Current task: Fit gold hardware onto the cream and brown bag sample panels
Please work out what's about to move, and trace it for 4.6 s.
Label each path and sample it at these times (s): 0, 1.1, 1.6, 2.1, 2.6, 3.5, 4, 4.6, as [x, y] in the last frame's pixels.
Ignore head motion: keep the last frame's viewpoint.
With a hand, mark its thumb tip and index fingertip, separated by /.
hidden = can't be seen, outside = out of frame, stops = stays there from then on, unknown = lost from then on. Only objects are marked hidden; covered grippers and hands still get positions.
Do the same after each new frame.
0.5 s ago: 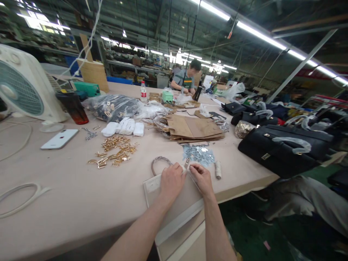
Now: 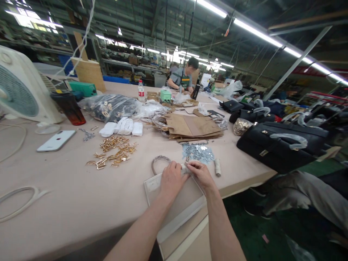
cream and brown bag panel with handle: [178, 210] [177, 209] [178, 209] [179, 208] [181, 209] [178, 218] [177, 221] [178, 221]
small silver metal backing plate: [185, 166] [181, 169] [185, 166] [183, 171] stops
small silver metal backing plate: hidden hidden hidden hidden [200, 156] [210, 158] [165, 175] [162, 178]
left hand: [187, 174]/[181, 170] [185, 174]/[181, 170] [186, 173]/[182, 170] [185, 174]/[181, 170] [185, 177]/[182, 171] [156, 192]/[154, 186] [155, 193]/[155, 187] [155, 191]/[157, 190]
right hand: [188, 166]/[187, 166] [184, 169]/[182, 168] [189, 165]/[188, 162] [201, 156]/[200, 154] [198, 157]/[198, 157] [211, 156]/[212, 156] [167, 178]/[166, 172] [163, 181]/[162, 175]

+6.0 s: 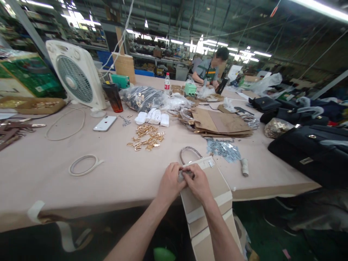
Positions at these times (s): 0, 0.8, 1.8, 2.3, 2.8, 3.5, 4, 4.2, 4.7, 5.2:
white-wrapped cylindrical tool: [245, 167] [244, 164] [221, 164] [218, 161] [213, 159] [209, 157] [211, 160] [216, 157] [219, 164] [219, 163]
left hand: [185, 178]/[185, 171] [194, 178]/[202, 170] [216, 177]/[213, 166] [216, 176]/[213, 166] [214, 174]/[207, 158] [214, 175]/[207, 161] [215, 175]/[207, 160] [216, 175]/[207, 159] [211, 179]/[206, 159] [200, 173]/[202, 168]
right hand: [185, 173]/[182, 172] [243, 164]/[248, 161] [237, 157]/[231, 160] [232, 152]/[225, 158] [222, 148]/[218, 154] [209, 141]/[209, 150] [218, 146]/[215, 155] [225, 145]/[219, 154] [236, 154]/[226, 160] [237, 154]/[227, 159]

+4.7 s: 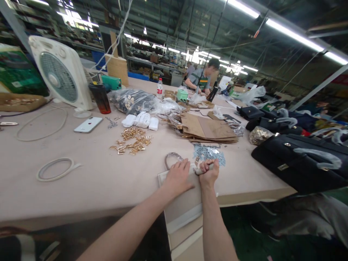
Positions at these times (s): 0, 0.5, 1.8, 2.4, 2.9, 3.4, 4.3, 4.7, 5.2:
cream and brown bag panel with handle: [186, 209] [186, 212] [187, 210] [186, 211] [196, 186] [194, 185] [193, 215] [192, 216] [195, 218]
white-wrapped cylindrical tool: [202, 170] [202, 168] [188, 174] [191, 173] [219, 164] hidden hidden hidden hidden
small silver metal backing plate: hidden hidden hidden hidden [194, 168] [194, 168] [198, 169] [201, 170] [203, 174]
small silver metal backing plate: hidden hidden [179, 176] [179, 175] [181, 174] [181, 174] [184, 175] [185, 177] [187, 179]
left hand: [193, 185]/[190, 165] [182, 179]/[184, 174] [179, 178]/[182, 174] [180, 179]/[182, 173] [178, 177]/[182, 173] [177, 176]/[182, 173] [181, 179]/[183, 176] [182, 180]/[183, 178] [183, 181]/[183, 180]
right hand: [217, 159]/[208, 165] [217, 160]/[208, 165] [201, 166]/[195, 173] [207, 164]/[199, 171] [213, 159]/[212, 164] [208, 167]/[206, 165] [202, 163]/[199, 166] [202, 168]/[199, 172] [207, 163]/[195, 172]

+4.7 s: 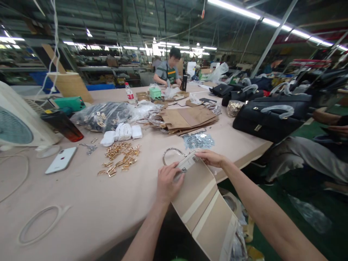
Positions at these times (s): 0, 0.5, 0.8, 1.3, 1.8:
right hand: [195, 156]/[194, 160] [198, 150]/[191, 162] [200, 150]/[191, 163] [200, 152]/[188, 164] [198, 156]/[192, 167]

